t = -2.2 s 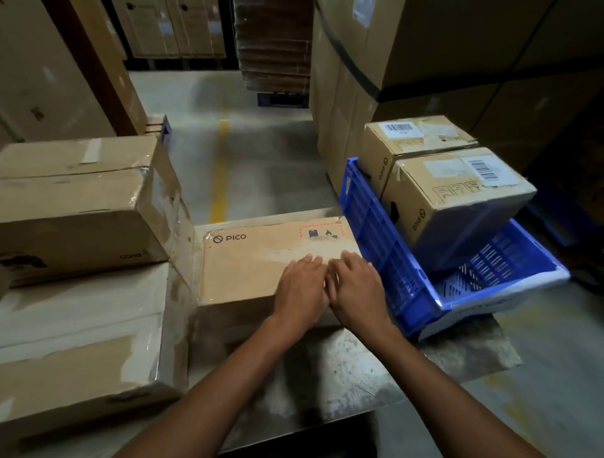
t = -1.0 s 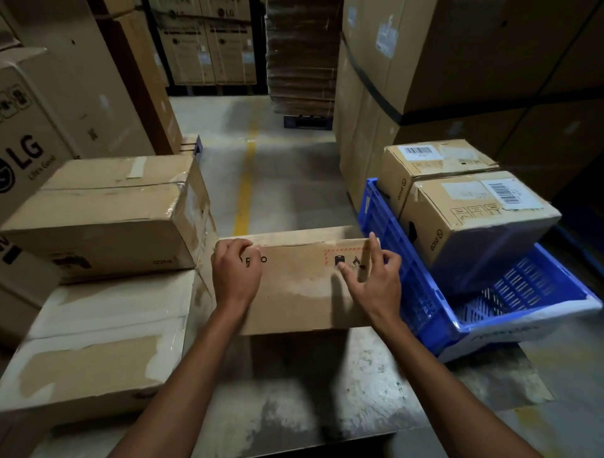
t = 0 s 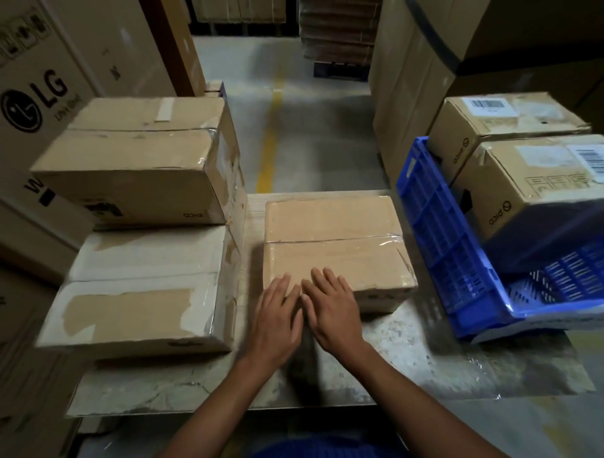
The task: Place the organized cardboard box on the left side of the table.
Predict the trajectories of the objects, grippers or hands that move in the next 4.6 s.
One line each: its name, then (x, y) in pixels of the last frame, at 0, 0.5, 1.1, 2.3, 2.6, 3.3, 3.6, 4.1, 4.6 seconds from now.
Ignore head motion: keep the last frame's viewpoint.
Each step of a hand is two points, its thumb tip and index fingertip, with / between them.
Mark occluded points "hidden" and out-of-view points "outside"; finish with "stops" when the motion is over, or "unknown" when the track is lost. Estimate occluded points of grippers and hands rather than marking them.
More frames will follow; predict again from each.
brown PICO cardboard box: (337, 250) (337, 248) (336, 250) (338, 248) (335, 251) (333, 251) (333, 249) (334, 252) (341, 236)
left hand: (298, 308)/(297, 288) (300, 264)/(297, 240) (307, 230)/(305, 206) (355, 274)/(348, 263) (368, 276)/(364, 262) (373, 252)/(369, 234) (366, 241)/(366, 236) (321, 222)/(312, 210) (282, 185)/(271, 174)
right hand: (306, 294)/(305, 284) (305, 268)/(308, 251) (311, 238)/(313, 213) (360, 285)/(358, 289) (372, 282)/(365, 279) (376, 256)/(372, 241) (371, 237)/(373, 235) (359, 235)/(370, 212) (401, 177)/(419, 174)

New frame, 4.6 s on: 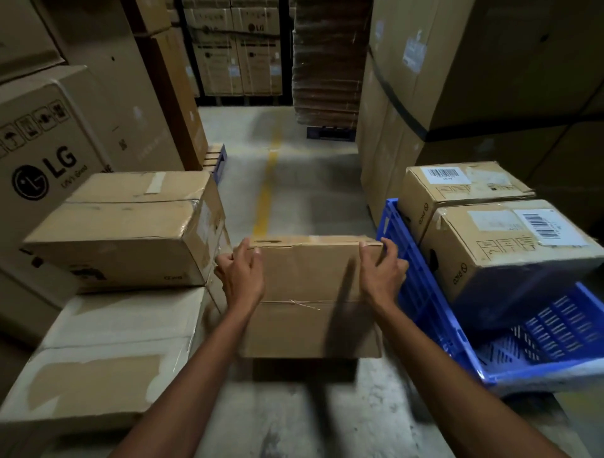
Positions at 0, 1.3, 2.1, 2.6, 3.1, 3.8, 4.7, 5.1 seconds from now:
brown PICO cardboard box: (311, 297) (305, 301) (309, 292) (294, 309) (320, 299) (321, 296) (324, 297) (314, 308)
left hand: (255, 250)/(247, 239) (285, 276)/(284, 265) (262, 281)/(249, 270) (249, 249)/(243, 235) (307, 314)/(313, 299) (319, 284)/(321, 258) (281, 244)/(288, 252) (237, 251)/(270, 258)
right hand: (364, 241)/(382, 238) (293, 289)/(301, 275) (357, 252)/(379, 236) (304, 255)/(309, 262) (340, 302)/(340, 292) (321, 284)/(329, 256) (368, 246)/(348, 261) (385, 259)/(353, 265)

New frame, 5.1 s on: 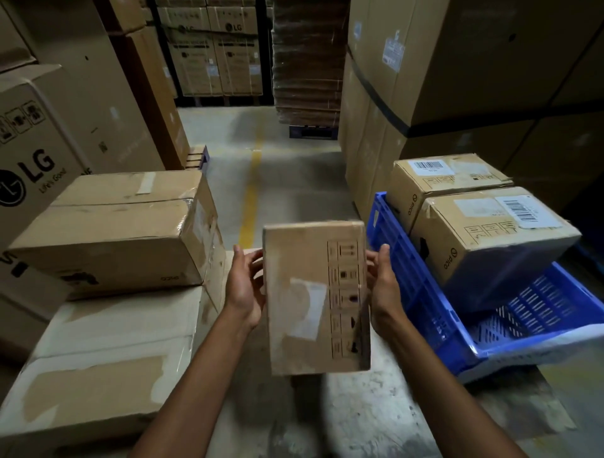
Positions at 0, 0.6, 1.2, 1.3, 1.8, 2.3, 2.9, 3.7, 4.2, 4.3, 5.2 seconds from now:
brown PICO cardboard box: (316, 297) (308, 322) (296, 309) (291, 293) (290, 294) (288, 292) (292, 294) (366, 293) (287, 307) (239, 330) (64, 337)
left hand: (237, 246)/(270, 252) (244, 283)/(261, 293) (228, 233)/(265, 243) (225, 238)/(257, 238) (239, 292)/(240, 277) (286, 301)/(286, 294) (263, 257)/(261, 236) (310, 287)/(298, 282) (193, 282)/(185, 262) (134, 306)/(128, 285) outside
right hand: (383, 246)/(351, 255) (357, 285)/(337, 299) (362, 239)/(331, 258) (361, 242)/(329, 258) (331, 281)/(330, 272) (293, 296)/(300, 293) (274, 262)/(290, 254) (415, 267)/(419, 258) (385, 291)/(366, 297) (342, 310)/(321, 309) (136, 306)/(166, 277)

